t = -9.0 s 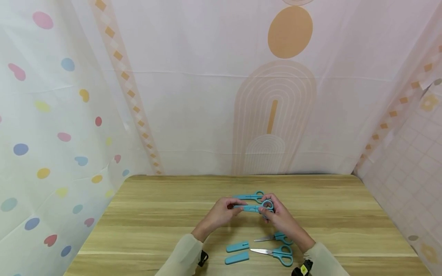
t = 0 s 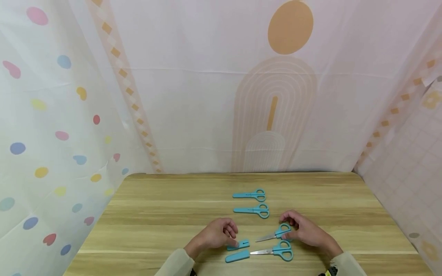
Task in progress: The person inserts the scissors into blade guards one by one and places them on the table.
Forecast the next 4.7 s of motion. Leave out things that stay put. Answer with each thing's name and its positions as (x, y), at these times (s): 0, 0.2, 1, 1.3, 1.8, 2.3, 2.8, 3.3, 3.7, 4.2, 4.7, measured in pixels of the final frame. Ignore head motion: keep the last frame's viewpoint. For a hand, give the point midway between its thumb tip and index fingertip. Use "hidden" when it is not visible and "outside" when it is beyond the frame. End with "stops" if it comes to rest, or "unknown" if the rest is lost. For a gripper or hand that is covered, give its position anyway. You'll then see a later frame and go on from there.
blue-handled scissors: (275, 235) (275, 235) (276, 235) (277, 235) (279, 234) (279, 234) (280, 234) (280, 231) (282, 226) (284, 220) (285, 219)
blue blade guard: (239, 245) (239, 245) (239, 242) (238, 242) (239, 243) (238, 243) (238, 243) (238, 241) (238, 236) (236, 231) (235, 230)
right hand: (269, 227) (269, 227) (270, 228) (270, 228) (273, 227) (271, 228) (271, 230) (274, 229) (275, 224) (277, 218) (276, 218)

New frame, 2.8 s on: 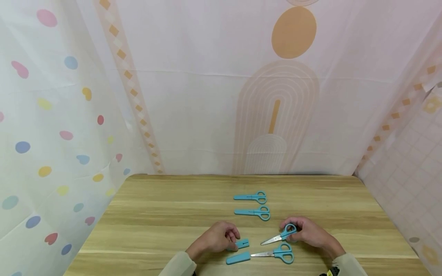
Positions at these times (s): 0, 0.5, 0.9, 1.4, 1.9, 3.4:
blue-handled scissors: (280, 236) (281, 233) (283, 228) (285, 222) (286, 221) (282, 209)
blue blade guard: (239, 245) (239, 243) (239, 238) (237, 232) (236, 232) (229, 213)
left hand: (227, 243) (228, 243) (228, 239) (227, 232) (225, 233) (221, 213)
right hand: (272, 232) (275, 231) (276, 226) (278, 220) (277, 220) (273, 205)

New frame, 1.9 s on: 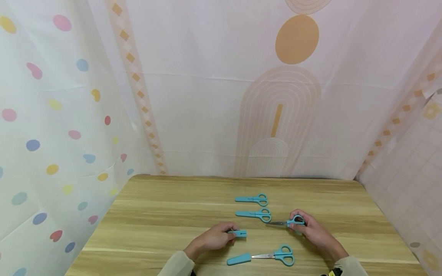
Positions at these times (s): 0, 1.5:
blue-handled scissors: (287, 223) (283, 211)
blue blade guard: (238, 233) (231, 214)
left hand: (227, 234) (223, 214)
right hand: (278, 222) (274, 207)

